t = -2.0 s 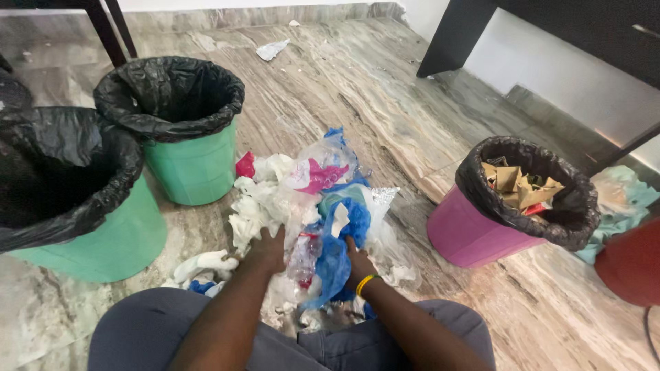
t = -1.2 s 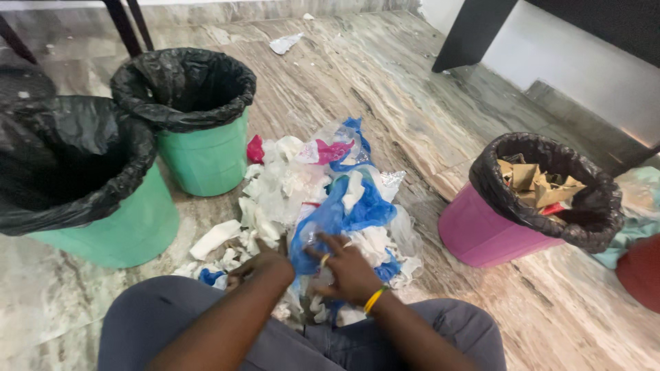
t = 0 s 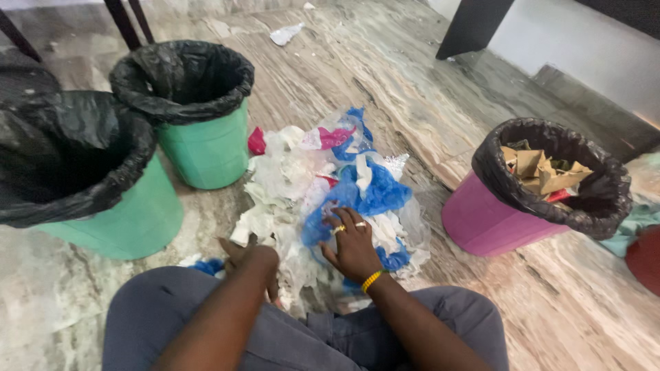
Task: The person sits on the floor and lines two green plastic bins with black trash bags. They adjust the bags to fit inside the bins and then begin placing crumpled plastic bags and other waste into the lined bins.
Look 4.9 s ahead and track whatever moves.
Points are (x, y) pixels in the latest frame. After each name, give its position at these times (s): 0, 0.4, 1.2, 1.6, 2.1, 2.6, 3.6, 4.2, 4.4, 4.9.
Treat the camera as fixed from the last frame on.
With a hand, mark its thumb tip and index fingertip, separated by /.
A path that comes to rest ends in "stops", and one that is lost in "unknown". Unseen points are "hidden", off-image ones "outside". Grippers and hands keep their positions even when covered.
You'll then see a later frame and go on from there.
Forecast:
large blue plastic bag: (354, 203) (359, 202) (359, 202) (373, 192) (384, 186) stops
crumpled dark blue plastic bag: (390, 260) (390, 260) (390, 260) (390, 260) (390, 260) (390, 260) (390, 260) (353, 257) (360, 277) (360, 277)
small blue plastic scrap: (208, 267) (208, 267) (283, 233) (272, 237) (260, 241) (250, 244) stops
translucent white plastic bag: (284, 177) (284, 177) (284, 177) (284, 177) (284, 177) (284, 177) (303, 156) (296, 170) stops
clear plastic bag with red print: (318, 192) (318, 192) (318, 192) (356, 178) (349, 167) stops
long folded white tissue: (253, 224) (246, 218) (246, 218) (246, 218) (221, 187) (236, 216) stops
left hand: (270, 278)/(262, 257) (279, 262)/(272, 244) (284, 246)/(277, 236) (270, 237)/(254, 220) (274, 230)/(264, 199) (285, 236)/(269, 199) (303, 222)/(299, 183) (296, 256)/(291, 227) (322, 217)/(305, 202) (312, 220)/(315, 211)
right hand: (322, 247)/(326, 221) (308, 298)/(293, 264) (313, 277)/(312, 275) (310, 278)/(298, 243) (298, 255)/(290, 243) (343, 276)/(327, 271) (330, 220)/(324, 194) (349, 254)/(350, 247) (348, 226)/(358, 223) (343, 247)/(343, 235)

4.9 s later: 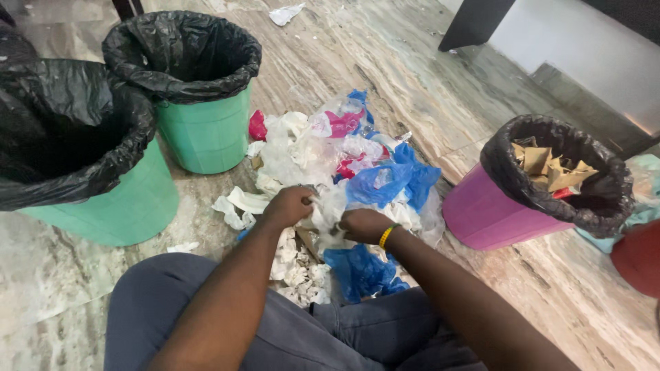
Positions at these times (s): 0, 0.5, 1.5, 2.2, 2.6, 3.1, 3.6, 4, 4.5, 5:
large green bin with black liner: (80, 150) (80, 150) (80, 150) (80, 150) (64, 151) (133, 166) (152, 185) (147, 188) (114, 177) (113, 165)
small crumpled white tissue: (327, 211) (345, 203) (326, 162) (234, 119) (109, 169) (102, 218) (184, 166) (82, 170) (105, 198) (105, 198)
left hand: (311, 210)/(314, 200) (346, 194)/(354, 183) (319, 162)/(320, 155) (208, 93)/(214, 81) (12, 176)/outside outside (13, 176)/(22, 119) (4, 174)/(18, 114) outside outside
right hand: (343, 238)/(342, 226) (348, 224)/(349, 212) (342, 156)/(333, 155) (260, 128)/(249, 116) (143, 184)/(130, 183) (153, 215)/(133, 211) (215, 162)/(206, 159) (128, 176)/(111, 168) (188, 142)/(185, 127) (188, 114)/(183, 109)

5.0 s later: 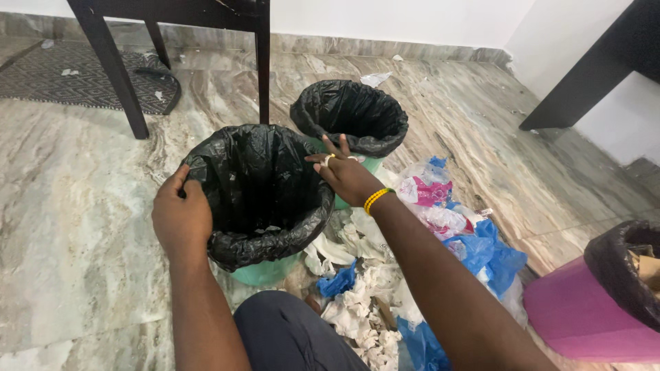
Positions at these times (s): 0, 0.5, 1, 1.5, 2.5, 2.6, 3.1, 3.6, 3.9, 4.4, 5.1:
large green bin with black liner: (258, 203) (271, 192) stops
white tissue piece: hidden hidden hidden hidden hidden hidden (387, 279) (390, 287) (400, 271) (392, 234) (402, 216)
small blue plastic scrap: (337, 280) (337, 280) (337, 280) (337, 280) (337, 280) (337, 280) (337, 280) (421, 250) (393, 249) stops
translucent white plastic bag: hidden hidden hidden (475, 227) (542, 263) stops
left hand: (189, 183)/(186, 167) (210, 164)/(204, 144) (390, 210)/(388, 184) (360, 264)/(343, 222) (384, 247)/(382, 235) (395, 244)/(393, 235) (369, 268)/(365, 247) (406, 247)/(406, 233) (386, 293)/(385, 260) (390, 233)/(388, 224) (395, 214)/(395, 204)
right hand: (319, 168)/(311, 162) (338, 162)/(336, 139) (390, 240)/(382, 215) (475, 234)/(470, 228) (428, 269)/(429, 254) (445, 263)/(438, 253) (401, 295)/(396, 274) (411, 299)/(396, 270) (424, 250)/(415, 243) (425, 257)/(423, 258) (427, 210)/(412, 208)

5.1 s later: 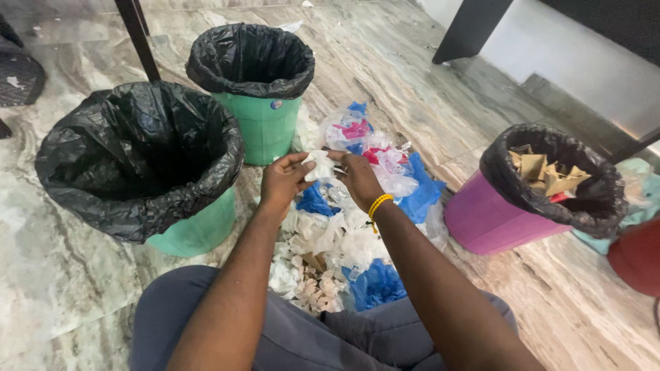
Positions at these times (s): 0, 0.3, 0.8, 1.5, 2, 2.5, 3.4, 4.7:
large green bin with black liner: (142, 168) (142, 168) (142, 168) (142, 168) (179, 160) (204, 189) (209, 206) (179, 170)
white tissue piece: (321, 165) (319, 168) (331, 142) (181, 120) (175, 167) (190, 175) hidden (176, 173)
left hand: (313, 164)/(311, 155) (315, 174)/(312, 170) (325, 147)/(327, 133) (166, 115)/(164, 106) (81, 158)/(74, 128) (118, 146)/(125, 112) (139, 154)/(155, 116) (71, 154)/(73, 115)
right hand: (343, 154)/(330, 155) (322, 175)/(322, 169) (336, 139)/(335, 134) (185, 130)/(186, 118) (180, 166)/(167, 154) (207, 183)/(200, 169) (192, 217)/(190, 211) (192, 177)/(191, 178)

